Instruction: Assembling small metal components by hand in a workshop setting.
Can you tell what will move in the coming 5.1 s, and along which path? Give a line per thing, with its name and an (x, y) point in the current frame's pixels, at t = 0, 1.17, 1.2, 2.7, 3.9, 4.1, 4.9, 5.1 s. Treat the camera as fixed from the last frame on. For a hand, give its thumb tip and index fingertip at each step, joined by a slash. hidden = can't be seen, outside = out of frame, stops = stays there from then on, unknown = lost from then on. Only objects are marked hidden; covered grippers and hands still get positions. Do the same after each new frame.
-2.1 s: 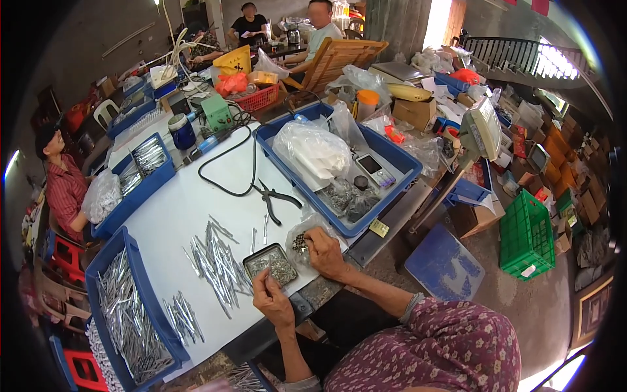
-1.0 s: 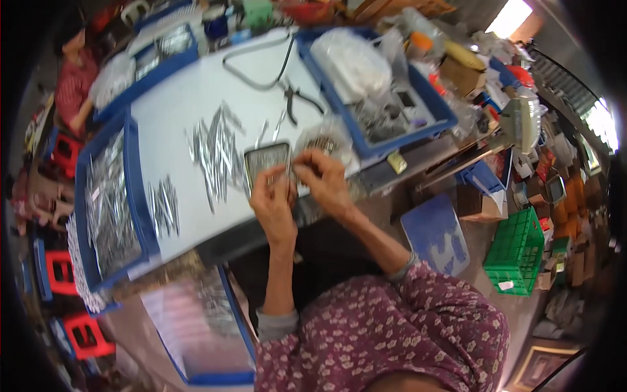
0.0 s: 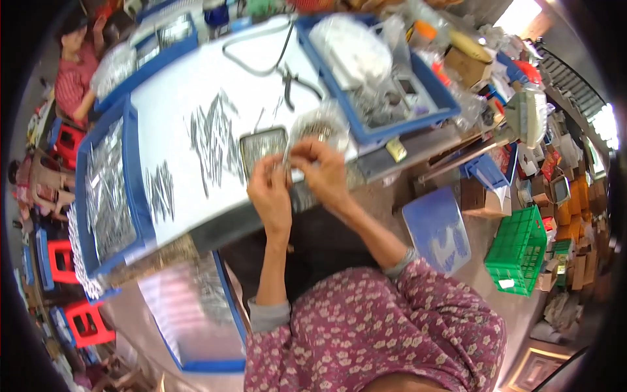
slim silver metal rod: (287, 153) (278, 149) (279, 150) (265, 149) (207, 177) (194, 175) (182, 184) (180, 187)
left hand: (279, 168)/(282, 161) (273, 159)/(276, 156) (274, 158)/(277, 155) (262, 157)/(264, 155) (206, 184)/(204, 171) (193, 190)/(189, 179) (182, 198)/(177, 186) (182, 200)/(177, 189)
right hand: (294, 161)/(294, 153) (284, 153)/(287, 145) (285, 152)/(287, 145) (268, 151)/(273, 154) (319, 145)/(322, 142) (320, 145)/(322, 142) (313, 139)/(309, 135) (288, 159)/(284, 152)

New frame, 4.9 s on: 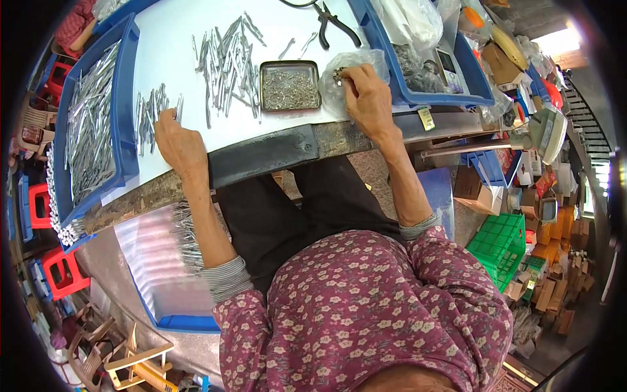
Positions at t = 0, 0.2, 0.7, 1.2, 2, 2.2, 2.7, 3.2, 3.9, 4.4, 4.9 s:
slim silver metal rod: (179, 109) (177, 111) (177, 111) (172, 105) (171, 118) (171, 121) (170, 130) stops
slim silver metal rod: (208, 111) (208, 111) (208, 111) (208, 111) (204, 89) (198, 92) (215, 87) (282, 68) (273, 69) (283, 71) (285, 73)
left hand: (176, 126)/(173, 111) (176, 128)/(172, 115) (179, 127)/(174, 115) (173, 124)/(170, 111) (196, 110)/(192, 103) (190, 112)/(179, 101) (213, 101)/(217, 89) (285, 87)/(285, 81) (283, 86)/(282, 76) (278, 87)/(285, 83) (281, 89)/(284, 85)
right hand: (346, 83)/(343, 77) (314, 97)/(311, 88) (300, 92)/(299, 88) (301, 93)/(300, 86) (293, 87)/(295, 84) (292, 86)/(293, 86) (293, 88)/(291, 88) (296, 92)/(295, 94) (293, 95)/(295, 95) (291, 82)/(291, 85) (294, 83)/(293, 84)

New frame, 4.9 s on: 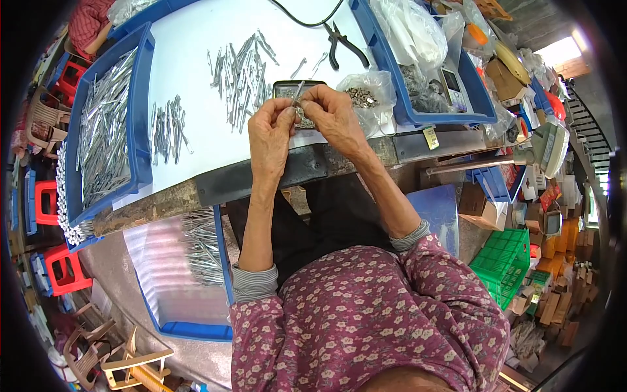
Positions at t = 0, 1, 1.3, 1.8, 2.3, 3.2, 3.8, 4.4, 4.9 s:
slim silver metal rod: (297, 94) (301, 103) (304, 104) (302, 98) (304, 102) (308, 101) (305, 102) (304, 104) (296, 104)
left hand: (293, 109)/(296, 105) (298, 116)/(299, 116) (300, 114)/(300, 114) (298, 110)/(300, 112) (299, 114)/(299, 115) (301, 112)/(301, 111) (300, 111)/(307, 116) (302, 114)/(300, 110) (289, 118)/(292, 113)
right hand: (305, 103)/(304, 104) (309, 111)/(308, 113) (311, 108)/(308, 111) (309, 106)/(309, 110) (309, 108)/(308, 111) (317, 101)/(319, 107) (311, 83)/(307, 95) (309, 89)/(311, 102) (344, 92)/(338, 98)

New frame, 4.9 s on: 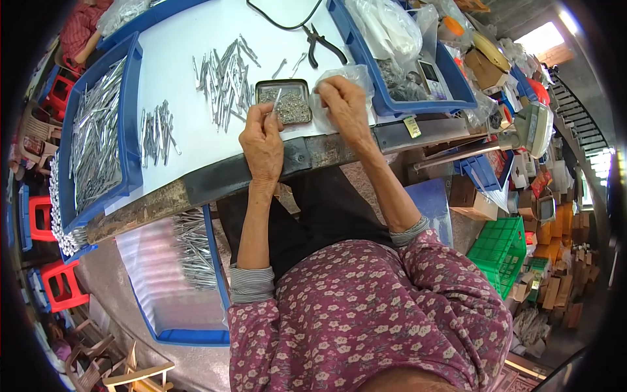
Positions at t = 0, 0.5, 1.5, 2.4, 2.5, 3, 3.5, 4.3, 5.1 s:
slim silver metal rod: (277, 100) (273, 92) (273, 109) (273, 107) (273, 106) (273, 110) stops
left hand: (271, 114)/(274, 109) (268, 106)/(270, 102) (272, 120)/(273, 116) (267, 122)/(269, 116) stops
right hand: (322, 85)/(317, 93) (348, 96)/(346, 89) (340, 105)/(340, 94) (339, 103)/(339, 95) (338, 103)/(339, 96) (340, 102)/(344, 97) stops

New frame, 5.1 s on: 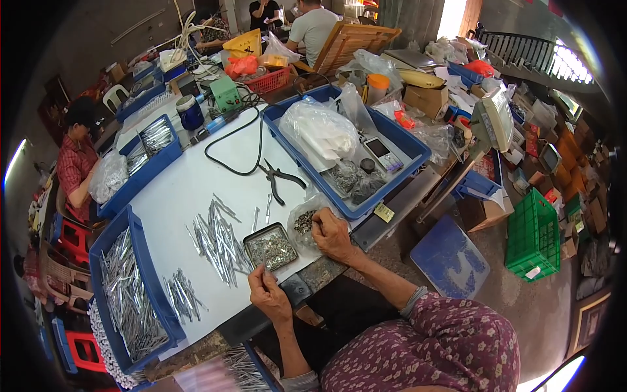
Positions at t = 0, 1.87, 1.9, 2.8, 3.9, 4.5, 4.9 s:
slim silver metal rod: (265, 261) (263, 261) (262, 262) (266, 259) (286, 257) stops
left hand: (265, 273)/(265, 268) (264, 272)/(264, 266) (264, 272)/(263, 267) (266, 270)/(267, 264) (286, 262)/(286, 259) (286, 263)/(285, 259) (283, 266)/(282, 261)
right hand: (317, 225)/(318, 220) (390, 374)/(379, 351) (390, 373)/(378, 351) (307, 253)/(302, 249) (294, 256)/(292, 251) stops

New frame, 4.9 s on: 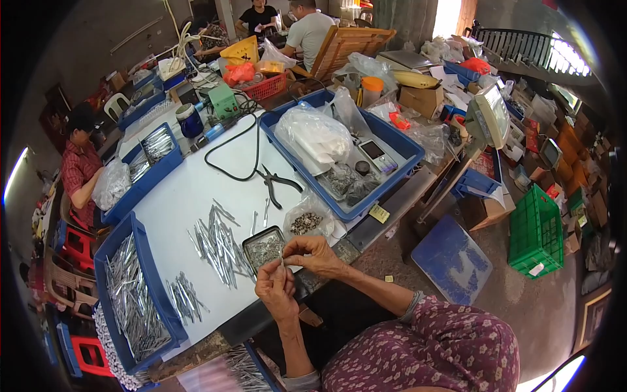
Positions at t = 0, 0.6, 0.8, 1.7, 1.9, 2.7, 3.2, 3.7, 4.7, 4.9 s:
slim silver metal rod: (281, 259) (266, 259) (263, 260) (258, 267) (260, 267) (259, 269) (261, 264) stops
left hand: (280, 267)/(279, 263) (266, 268)/(266, 265) (263, 270)/(263, 266) (258, 277)/(259, 273) (260, 277)/(261, 273) (259, 278)/(259, 273) (262, 272)/(262, 270) (263, 270)/(263, 266) (269, 272)/(268, 269) (268, 272)/(268, 270)
right hand: (289, 260)/(287, 255) (273, 260)/(270, 251) (269, 261)/(268, 252) (264, 268)/(262, 260) (267, 270)/(265, 261) (265, 269)/(263, 262) (267, 264)/(266, 259) (268, 261)/(268, 256) (274, 266)/(272, 254) (273, 265)/(270, 253)

